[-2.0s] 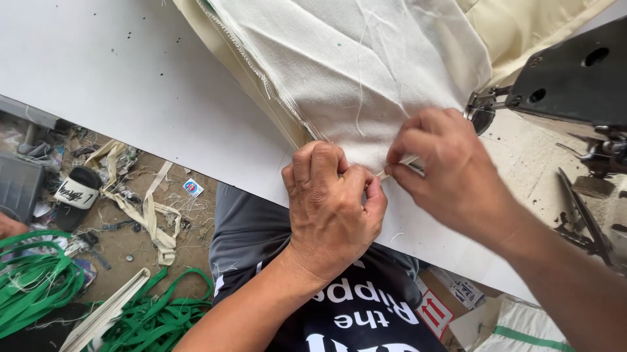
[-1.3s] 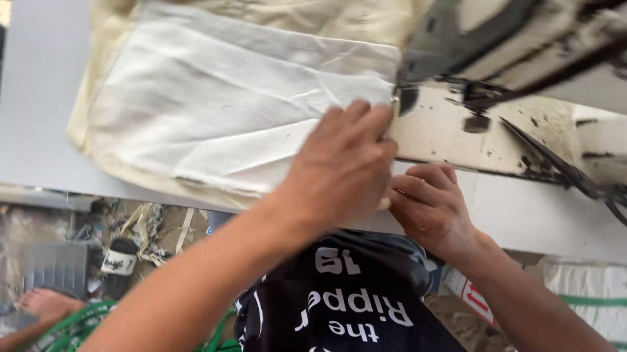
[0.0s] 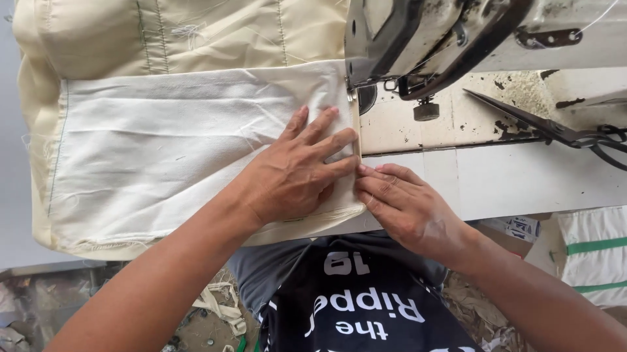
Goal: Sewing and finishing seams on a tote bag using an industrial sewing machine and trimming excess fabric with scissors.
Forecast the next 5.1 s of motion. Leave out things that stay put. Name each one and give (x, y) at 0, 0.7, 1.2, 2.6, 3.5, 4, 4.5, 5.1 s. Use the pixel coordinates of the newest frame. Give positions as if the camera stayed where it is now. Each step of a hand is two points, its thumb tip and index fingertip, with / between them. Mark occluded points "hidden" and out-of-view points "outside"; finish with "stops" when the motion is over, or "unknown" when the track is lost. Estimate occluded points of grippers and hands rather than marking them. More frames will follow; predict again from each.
cream and white tote bag with green handles: (191, 112) (196, 119) (184, 88) (161, 87) (215, 74) stops
left hand: (339, 179)/(358, 162) (334, 164)/(356, 146) (334, 114)/(343, 115) (346, 116)/(316, 104) (326, 127)/(337, 107) (329, 132)/(329, 137) (322, 127)/(336, 122) (338, 129)/(335, 140)
right hand: (366, 197)/(351, 190) (360, 180)/(351, 176) (351, 133)/(348, 127) (357, 104)/(357, 120) (350, 117)/(358, 133) (358, 124)/(351, 115) (349, 125)/(342, 119) (361, 120)/(354, 118)

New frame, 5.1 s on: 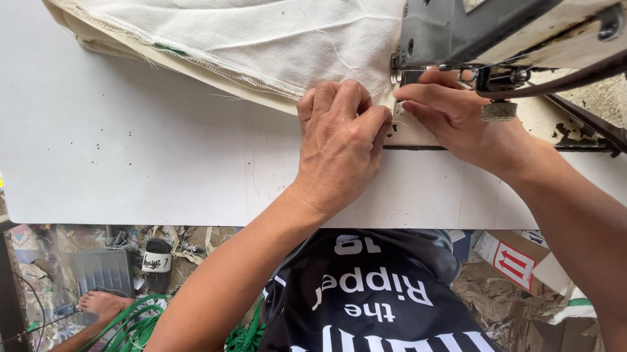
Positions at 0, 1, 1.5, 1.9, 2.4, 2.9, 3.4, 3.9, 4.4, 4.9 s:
cream and white tote bag with green handles: (250, 41) (258, 38) (238, 31) (228, 26) (230, 35) (223, 29) (223, 20) (225, 23) (222, 22) (220, 0)
left hand: (383, 116)/(379, 128) (368, 110)/(368, 117) (392, 128)/(386, 127) (379, 117)/(381, 115) (378, 104)/(365, 109) (368, 87)/(366, 101) (369, 71)/(366, 86) (361, 73)/(368, 83) (384, 86)/(373, 97) (380, 92)/(373, 98)
right hand: (407, 106)/(400, 104) (389, 102)/(395, 99) (404, 113)/(394, 112) (397, 127)/(394, 109) (395, 126)/(386, 91) (391, 102)/(391, 91) (397, 87)/(390, 96) (404, 93)/(401, 80) (402, 98)/(390, 91) (396, 98)/(392, 99)

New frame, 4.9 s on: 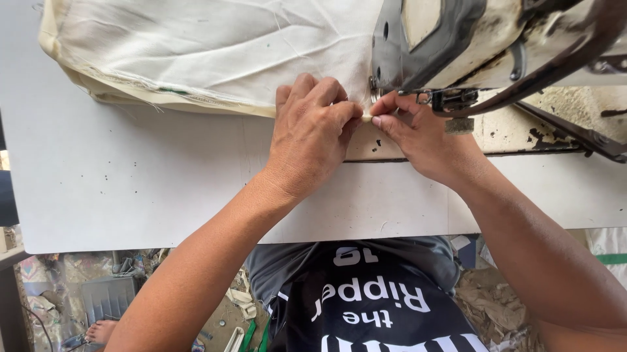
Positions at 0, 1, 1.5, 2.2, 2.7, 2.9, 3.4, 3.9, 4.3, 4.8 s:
cream and white tote bag with green handles: (211, 49) (210, 57) (212, 57) (206, 57) (227, 60) (232, 68) (232, 74) stops
left hand: (359, 117)/(353, 123) (354, 112)/(348, 120) (361, 120)/(352, 128) (366, 126)/(357, 131) (366, 121)/(357, 130) (368, 114)/(354, 128) (366, 110)/(354, 126) (369, 114)/(356, 126) (369, 112)/(357, 122) (370, 107)/(357, 121)
right hand: (377, 120)/(373, 122) (375, 125)/(373, 113) (388, 123)/(378, 121) (387, 144)/(376, 128) (395, 142)/(379, 119) (388, 135)/(377, 115) (392, 130)/(385, 109) (386, 128)/(382, 106) (396, 131)/(382, 111) (392, 130)/(383, 111)

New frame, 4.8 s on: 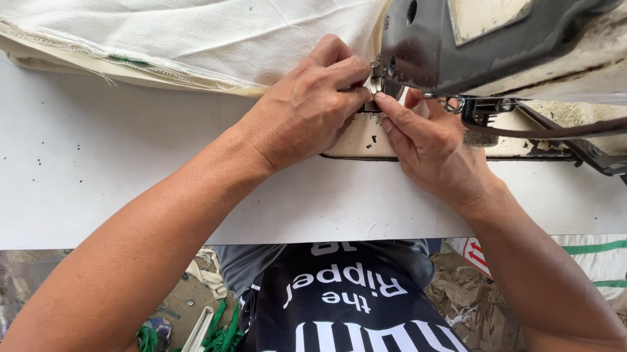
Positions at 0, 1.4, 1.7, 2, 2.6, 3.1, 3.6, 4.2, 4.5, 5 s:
cream and white tote bag with green handles: (196, 39) (172, 24) (168, 24) (155, 13) outside (167, 68) (169, 132) (166, 145) (167, 146) (180, 140)
left hand: (368, 93)/(351, 108) (348, 69)/(341, 95) (346, 71)/(341, 93) (354, 73)/(353, 88) (192, 82)/(195, 79) (275, 239)/(279, 231) (286, 229)/(275, 240) (281, 233)/(269, 223) (256, 236)/(275, 236) (278, 223)/(272, 249)

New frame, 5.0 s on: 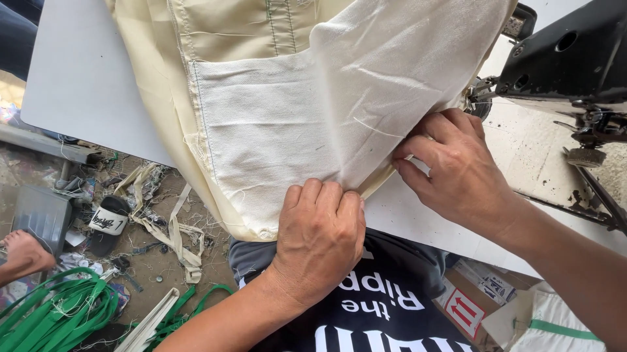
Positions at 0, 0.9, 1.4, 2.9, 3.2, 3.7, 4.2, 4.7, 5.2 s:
cream and white tote bag with green handles: (294, 98) (310, 133) (320, 131) (312, 124) (316, 116) (323, 104) (315, 108) (320, 116) (332, 74)
left hand: (359, 197)/(345, 218) (444, 165)/(457, 154) (446, 172)/(441, 159) (440, 178)/(462, 160) (441, 173)/(461, 157) (441, 161)/(466, 147) (433, 175)/(464, 159) (433, 177)/(451, 167) (442, 114)/(464, 111)
right hand: (396, 157)/(402, 158) (437, 220)/(430, 215) (446, 224)/(445, 219) (440, 228)/(435, 210) (439, 222)/(435, 208) (443, 208)/(442, 194) (452, 209)/(443, 199) (453, 211)/(442, 199) (463, 150)/(458, 143)

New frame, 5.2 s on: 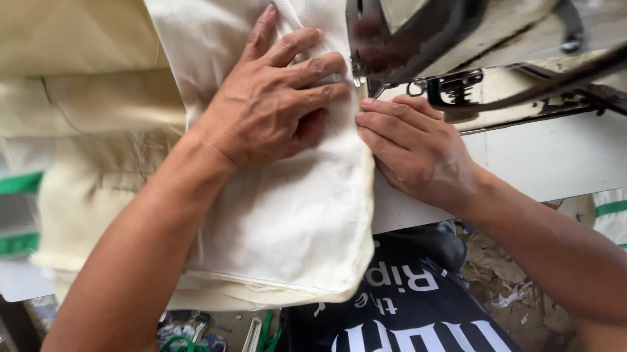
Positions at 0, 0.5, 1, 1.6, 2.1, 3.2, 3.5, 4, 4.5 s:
cream and white tote bag with green handles: (186, 147) (196, 160) (182, 140) (169, 88) (174, 133) (194, 125) (194, 125) (177, 149) (200, 160)
left hand: (326, 109)/(347, 93) (320, 90)/(341, 76) (285, 153)/(297, 134) (288, 237)/(285, 237) (264, 243)/(272, 232) (264, 236)/(266, 248) (267, 235)/(266, 250) (255, 259)/(268, 250) (358, 168)/(366, 143)
right hand: (363, 136)/(356, 130) (364, 113)/(358, 113) (358, 119)/(353, 117) (270, 273)/(239, 251) (310, 199)/(298, 203) (312, 184)/(315, 179) (305, 188)/(301, 182) (297, 224)/(283, 214) (384, 235)/(380, 230)

